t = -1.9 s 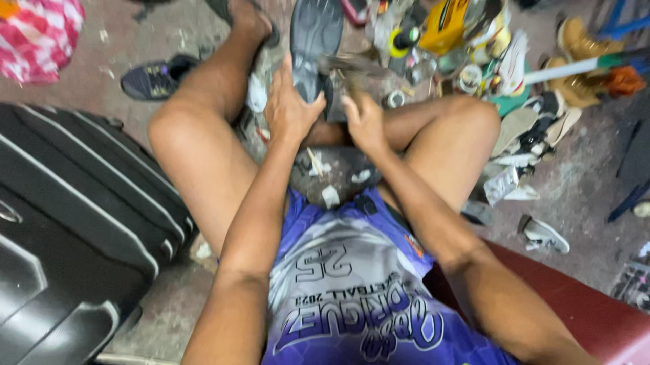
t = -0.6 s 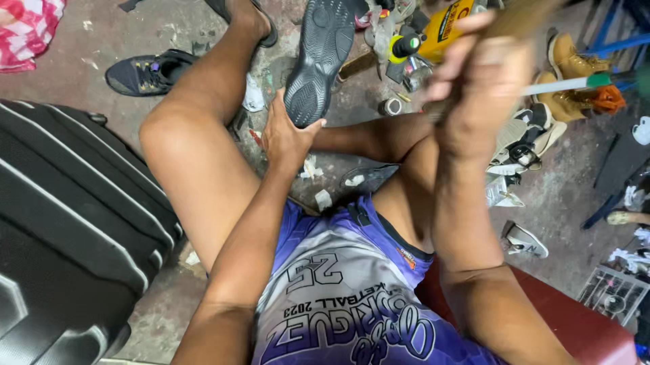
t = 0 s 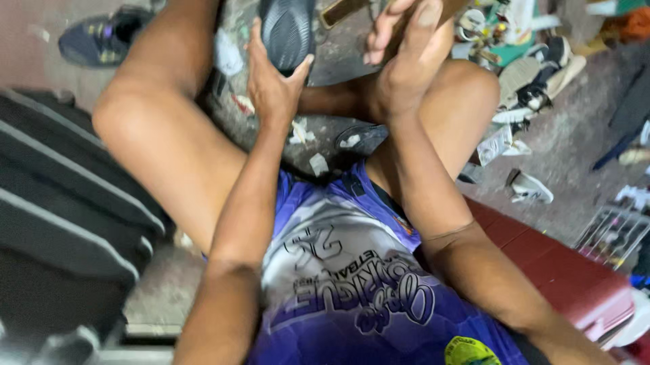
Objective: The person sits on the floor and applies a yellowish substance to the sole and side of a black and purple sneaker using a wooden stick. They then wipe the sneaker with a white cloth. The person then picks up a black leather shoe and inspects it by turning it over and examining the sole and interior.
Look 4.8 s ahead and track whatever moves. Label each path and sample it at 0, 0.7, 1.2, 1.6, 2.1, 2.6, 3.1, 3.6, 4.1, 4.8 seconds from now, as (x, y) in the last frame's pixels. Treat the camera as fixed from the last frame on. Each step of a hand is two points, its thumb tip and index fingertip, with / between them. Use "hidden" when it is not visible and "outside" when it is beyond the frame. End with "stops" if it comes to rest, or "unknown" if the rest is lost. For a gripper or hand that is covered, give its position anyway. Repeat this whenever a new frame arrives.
black and purple sneaker: (287, 22) (291, 25) (290, 21) (278, 13) (292, 18) (289, 28) (294, 27) (308, 24) outside (289, 9)
claw hammer with wooden handle: (406, 20) (344, 22) (345, 54) (336, 51) (291, 97) (283, 215) (282, 166) outside (337, 20) (495, 127)
left hand: (306, 67)/(250, 32) (307, 75)/(256, 37) (307, 74)/(251, 36) (296, 67)/(242, 38) (279, 71)/(252, 23) (297, 69)/(250, 28) (303, 64)/(258, 32) (303, 57)/(264, 19) (297, 72)/(256, 22) (258, 43)/(258, 40)
right hand: (399, 41)/(377, 50) (348, 39)/(354, 50) (330, 78)/(325, 85) (340, 59)/(327, 81) (302, 118)/(309, 116) (298, 211)/(304, 175) (282, 154)/(294, 148) (326, 30)/(319, 26) (357, 13)/(344, 44) (470, 152)/(459, 152)

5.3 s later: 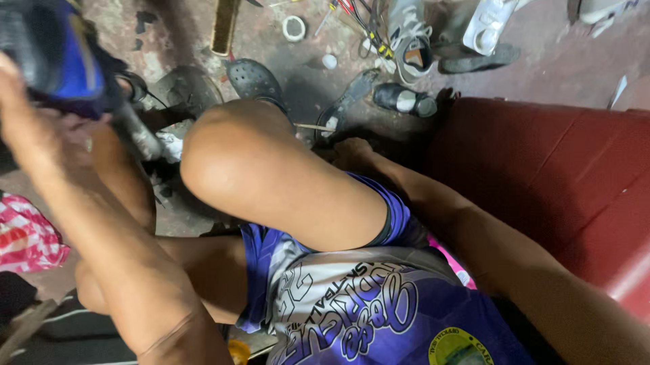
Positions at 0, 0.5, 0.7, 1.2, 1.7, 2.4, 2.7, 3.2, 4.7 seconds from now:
black and purple sneaker: (56, 56) (73, 58) (115, 85) (131, 142) (212, 177) (220, 208) (205, 210) (199, 222) (234, 205)
thin wooden stick: (310, 127) (310, 127) (306, 129) (302, 117) (288, 73) (218, 96) (223, 97) (208, 121) (365, 12)
left hand: (9, 71)/(36, 69) (147, 154)/(26, 142) (189, 184)/(96, 173) (210, 225)/(165, 237) (262, 273)/(256, 281) (119, 238)/(36, 184) (164, 186)/(99, 140) (138, 188)/(101, 155) (198, 163)/(227, 155)
right hand: (337, 159)/(340, 158) (315, 132)/(316, 121) (313, 127)/(310, 117) (313, 129)/(306, 123) (271, 130)/(274, 98) (219, 162)/(224, 122) (212, 153)/(235, 118) (198, 167)/(222, 132) (364, 26)/(350, 7)

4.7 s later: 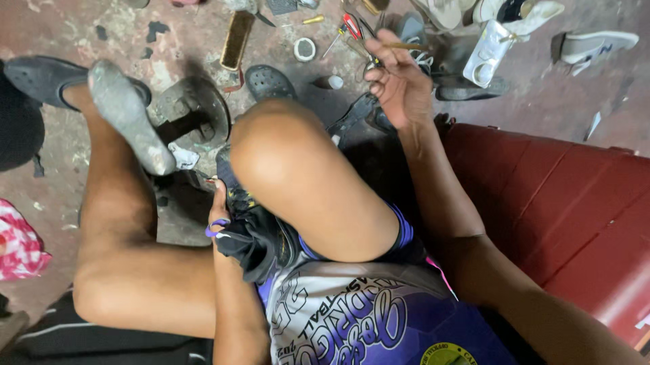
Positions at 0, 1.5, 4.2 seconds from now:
black and purple sneaker: (249, 223) (227, 168) (249, 248)
glass jar of yellow glue: hidden (370, 2) (86, 195)
left hand: (216, 179)/(243, 172) (194, 158)/(218, 148) (153, 188)/(35, 186)
right hand: (395, 58)/(380, 39) outside unknown

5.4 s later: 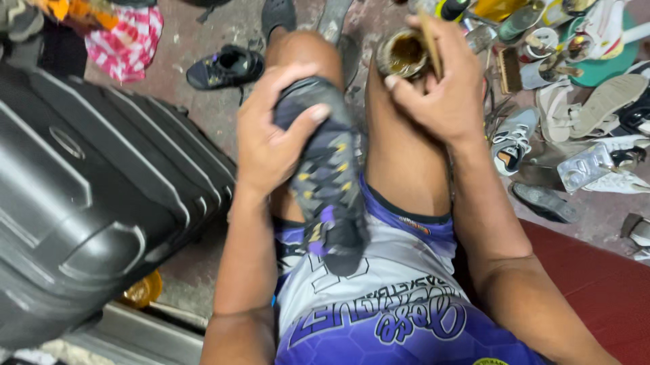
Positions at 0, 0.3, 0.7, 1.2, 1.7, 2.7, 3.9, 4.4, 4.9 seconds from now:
black and purple sneaker: (323, 174) (293, 184) (300, 176) (298, 179) (300, 181) (298, 187) (303, 181) stops
thin wooden stick: (431, 46) (393, 51) (421, 52) (460, 53) (389, 73) (549, 112) (378, 137) (376, 143) (411, 128)
glass jar of yellow glue: (404, 55) (382, 73) (356, 80) stops
left hand: (325, 111)/(312, 77) (291, 118)/(280, 86) (298, 107)/(298, 83) (297, 102)/(294, 81) (299, 102)/(295, 80) (311, 118)/(307, 92) (320, 109)/(315, 87) (320, 108)/(314, 86) (325, 110)/(320, 85)
right hand: (396, 78)/(427, 24) (372, 94)/(394, 42) (427, 53)/(431, 35) (436, 49)/(442, 41) (374, 72)/(377, 57) (586, 109)/(560, 105) (383, 141)/(376, 130) (380, 146)/(377, 130) (414, 132)/(407, 122)

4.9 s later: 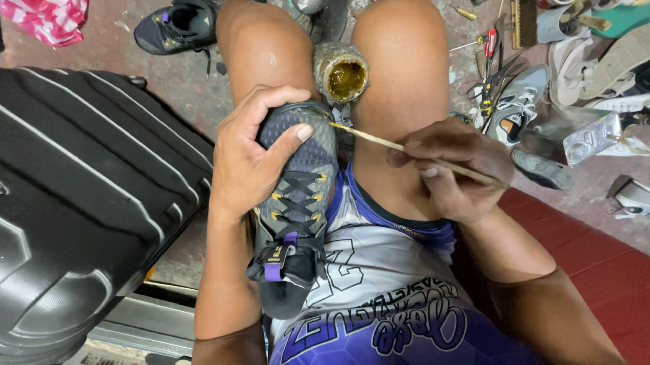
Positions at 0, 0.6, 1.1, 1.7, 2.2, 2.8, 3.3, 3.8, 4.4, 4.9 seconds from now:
black and purple sneaker: (295, 205) (294, 207) (293, 207) (276, 214) (278, 216) (287, 218) (286, 221) (288, 220) (287, 219) (285, 215)
thin wooden stick: (416, 154) (381, 133) (393, 126) (398, 99) (431, 94) (354, 121) (348, 123) (351, 118) (343, 127) (365, 129)
left hand: (308, 129)/(299, 97) (310, 130)/(302, 98) (307, 127)/(299, 97) (270, 139)/(262, 116) (283, 142)/(271, 109) (298, 145)/(283, 110) (299, 145)/(284, 110) (301, 144)/(288, 108) (300, 143)/(289, 108) (293, 141)/(285, 109)
right hand: (421, 159)/(411, 145) (378, 136)/(373, 123) (382, 127)/(378, 120) (381, 92)/(391, 89) (427, 88)/(419, 77) (351, 125)/(344, 115) (343, 128)/(334, 119) (354, 122)/(344, 114) (338, 136)/(327, 125) (359, 132)/(358, 120)

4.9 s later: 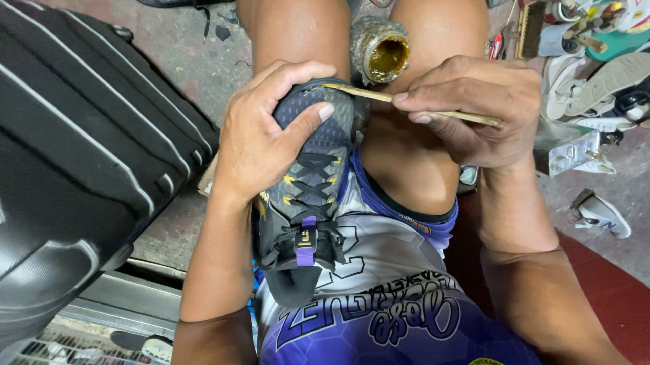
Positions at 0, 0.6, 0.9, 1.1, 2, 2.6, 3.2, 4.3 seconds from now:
black and purple sneaker: (307, 189) (304, 192) (305, 197) (306, 198) (303, 194) (306, 195) (304, 191) (305, 208)
thin wooden stick: (412, 103) (410, 57) (479, 58) (442, 95) (421, 104) (408, 95) (402, 101) (504, 70)
left hand: (326, 109)/(324, 71) (321, 114)/(319, 76) (324, 119)/(320, 80) (326, 120)/(322, 81) (323, 115)/(319, 76) (331, 114)/(326, 78) (327, 114)/(322, 79) (327, 137)/(322, 96)
right hand: (405, 106)/(407, 93) (398, 59)/(399, 54) (481, 56)/(463, 52) (452, 94)/(444, 85) (414, 107)/(412, 95) (407, 94)/(399, 91) (396, 104)/(393, 96) (492, 68)/(473, 70)

